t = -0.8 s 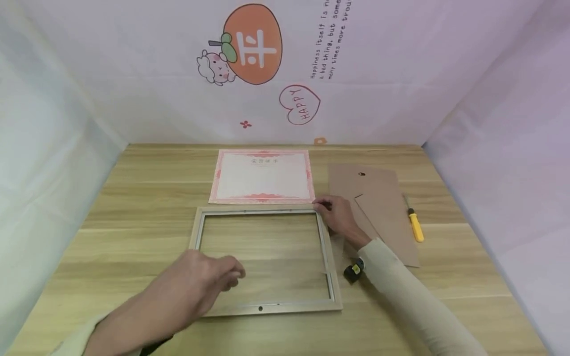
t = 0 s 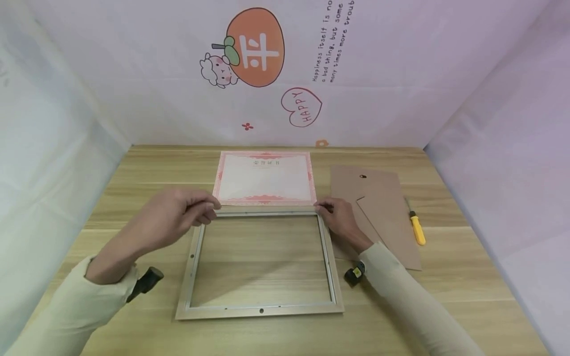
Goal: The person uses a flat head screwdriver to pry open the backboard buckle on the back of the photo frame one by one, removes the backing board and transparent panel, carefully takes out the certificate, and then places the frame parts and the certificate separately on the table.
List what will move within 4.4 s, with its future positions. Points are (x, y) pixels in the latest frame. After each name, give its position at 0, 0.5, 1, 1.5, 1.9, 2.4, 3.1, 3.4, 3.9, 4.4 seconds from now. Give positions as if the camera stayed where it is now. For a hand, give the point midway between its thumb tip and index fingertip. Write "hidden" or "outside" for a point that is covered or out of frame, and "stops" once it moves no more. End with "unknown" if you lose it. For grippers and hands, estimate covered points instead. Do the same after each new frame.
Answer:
transparent panel: (254, 235) (225, 212) (179, 204) (144, 208) (147, 220) (151, 226) stops
left hand: (219, 211) (187, 178) (139, 170) (114, 187) (118, 195) (123, 205) (125, 209) (125, 210) (124, 211) (127, 207)

